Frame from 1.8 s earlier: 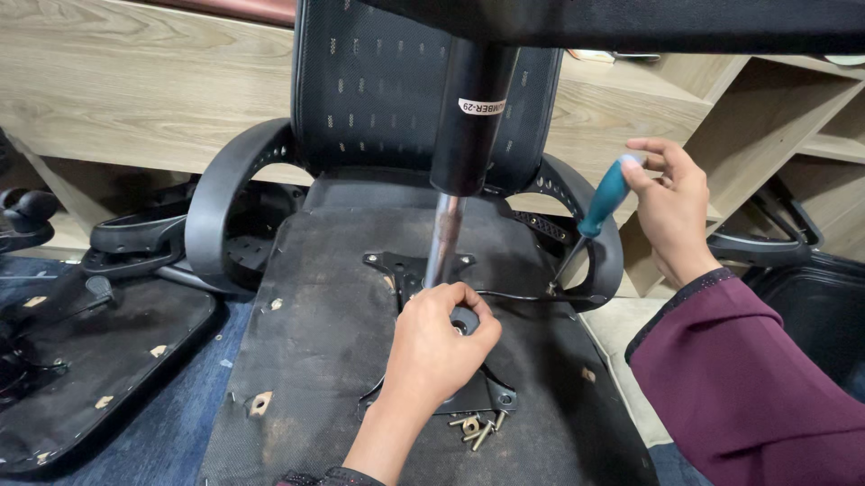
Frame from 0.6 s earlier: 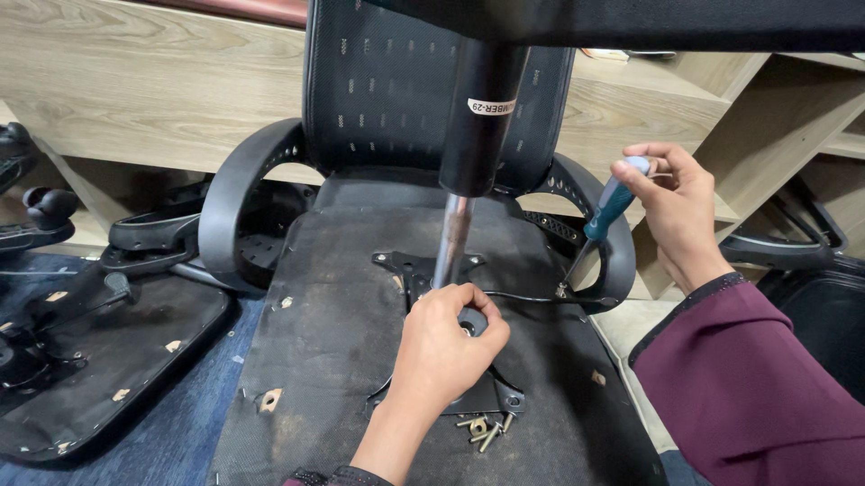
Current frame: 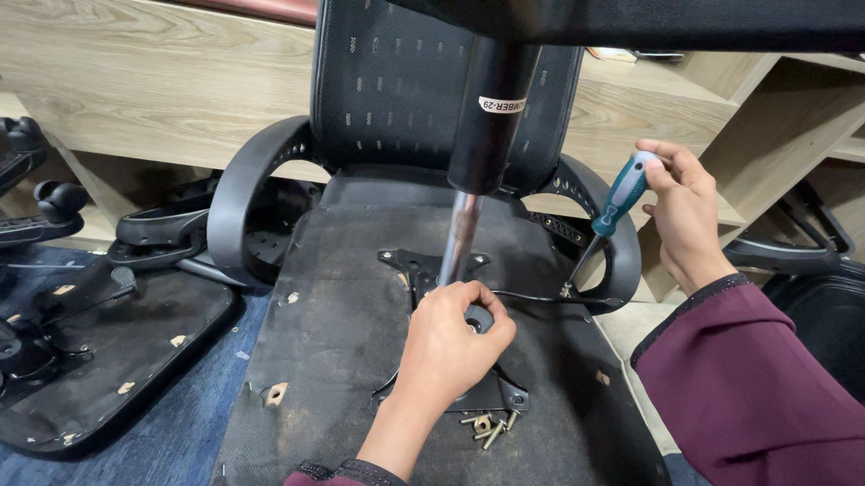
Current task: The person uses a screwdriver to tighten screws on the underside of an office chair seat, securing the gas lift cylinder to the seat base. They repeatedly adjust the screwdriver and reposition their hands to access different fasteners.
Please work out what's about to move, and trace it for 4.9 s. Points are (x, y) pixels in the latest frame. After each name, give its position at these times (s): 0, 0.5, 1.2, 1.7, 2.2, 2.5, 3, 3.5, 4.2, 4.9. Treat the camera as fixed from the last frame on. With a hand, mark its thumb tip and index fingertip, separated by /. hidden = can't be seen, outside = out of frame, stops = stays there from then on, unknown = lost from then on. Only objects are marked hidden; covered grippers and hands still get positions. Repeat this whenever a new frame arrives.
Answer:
teal-handled screwdriver: (612, 215) (612, 217) (612, 217) (607, 216) (613, 217) (612, 213) (603, 216) (621, 205) (566, 256) (562, 260)
left hand: (501, 319)/(489, 317) (502, 318)/(492, 317) (501, 317)/(490, 318) (501, 317)/(491, 317) (500, 317)/(490, 318) (500, 315)/(489, 311) (502, 317)/(489, 316) (499, 314)/(488, 312) (497, 315)/(485, 316) (437, 330)/(430, 313)
right hand: (646, 166)/(641, 146) (638, 166)/(644, 150) (648, 165)/(646, 152) (627, 169)/(640, 149) (634, 166)/(649, 150) (652, 163)/(646, 146) (625, 167)/(629, 153) (674, 142)/(659, 125) (563, 277)/(572, 254) (564, 287)/(572, 261)

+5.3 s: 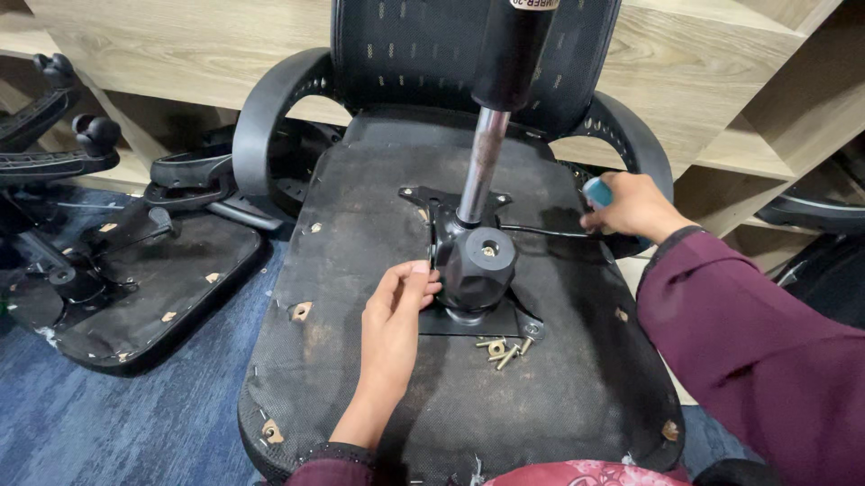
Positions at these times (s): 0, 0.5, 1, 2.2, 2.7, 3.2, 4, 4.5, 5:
teal-handled screwdriver: (596, 194) (678, 162) (664, 151) (649, 153) (654, 154) (649, 152) stops
left hand: (418, 269)/(429, 268) (436, 250)/(443, 253) (528, 263)/(508, 236) stops
right hand: (586, 221)/(601, 194) (702, 92)/(710, 75) (703, 93)/(712, 71) (683, 104)/(697, 69) (685, 105)/(718, 71) (699, 95)/(709, 70) (687, 94)/(701, 69) (693, 94)/(699, 72) (682, 93)/(698, 69)

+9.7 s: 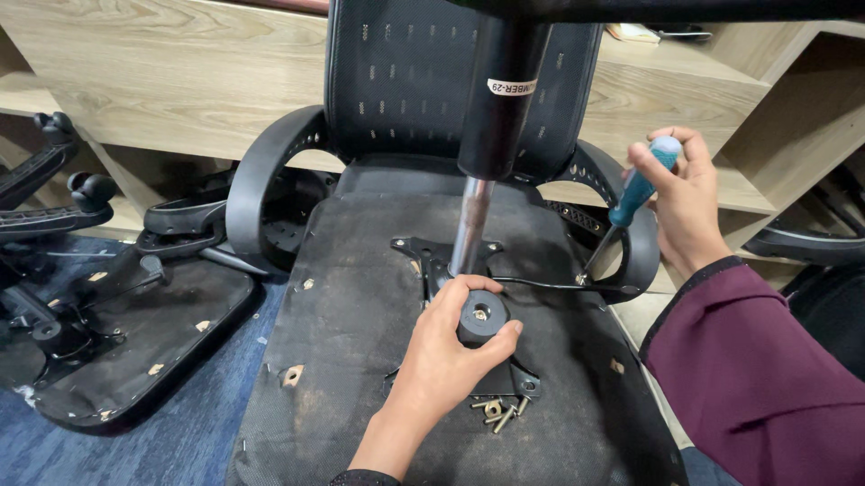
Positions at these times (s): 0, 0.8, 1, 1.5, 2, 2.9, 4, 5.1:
right hand: (641, 143)/(654, 131) (652, 147)/(661, 125) (649, 150)/(664, 124) (660, 154)/(665, 129) (663, 155)/(664, 131) (694, 154)/(682, 155) (685, 135)/(653, 130) (620, 148)/(634, 134)

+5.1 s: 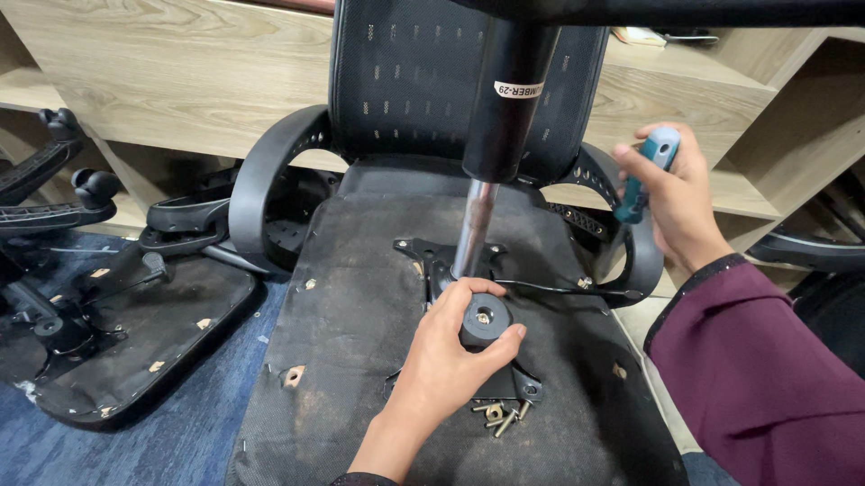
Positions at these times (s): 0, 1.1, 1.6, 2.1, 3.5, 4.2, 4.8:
teal-handled screwdriver: (631, 204) (607, 243) (637, 375) (616, 425) (738, 399) (500, 413) (490, 423)
brass-colored screw: (584, 282) (584, 282) (558, 362) (534, 426) hidden hidden hidden
left hand: (520, 332)/(500, 297) (518, 333)/(494, 294) (474, 393)/(443, 309) (501, 422)/(493, 394) (532, 449)/(530, 425) (341, 461)/(299, 404) (271, 420)/(259, 390)
right hand: (626, 151)/(641, 137) (594, 256)/(605, 233) (575, 357)/(577, 346) (552, 410)/(548, 396) (787, 324)/(760, 322) (543, 356)/(502, 311) (512, 369)/(494, 328)

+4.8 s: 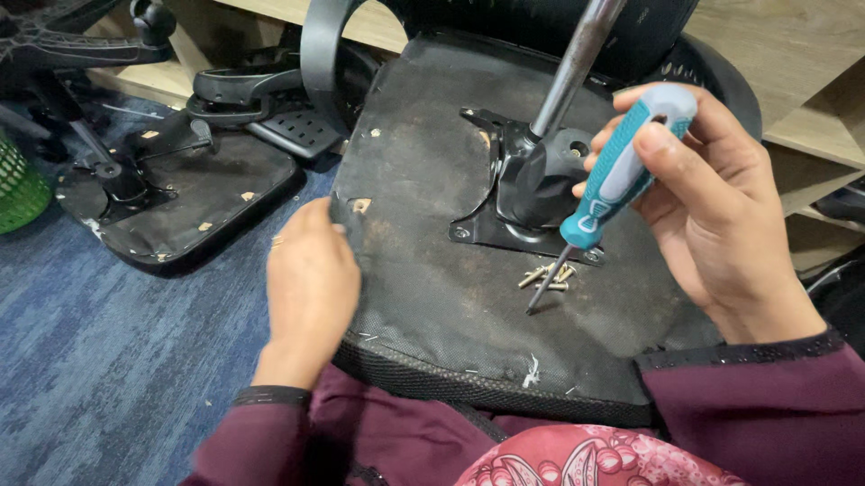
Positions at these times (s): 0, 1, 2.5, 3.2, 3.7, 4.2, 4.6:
teal-handled screwdriver: (597, 211) outside (639, 32) stops
left hand: (341, 225)/(328, 199) (524, 232)/(482, 180) stops
right hand: (648, 139)/(626, 108) outside outside outside outside outside outside

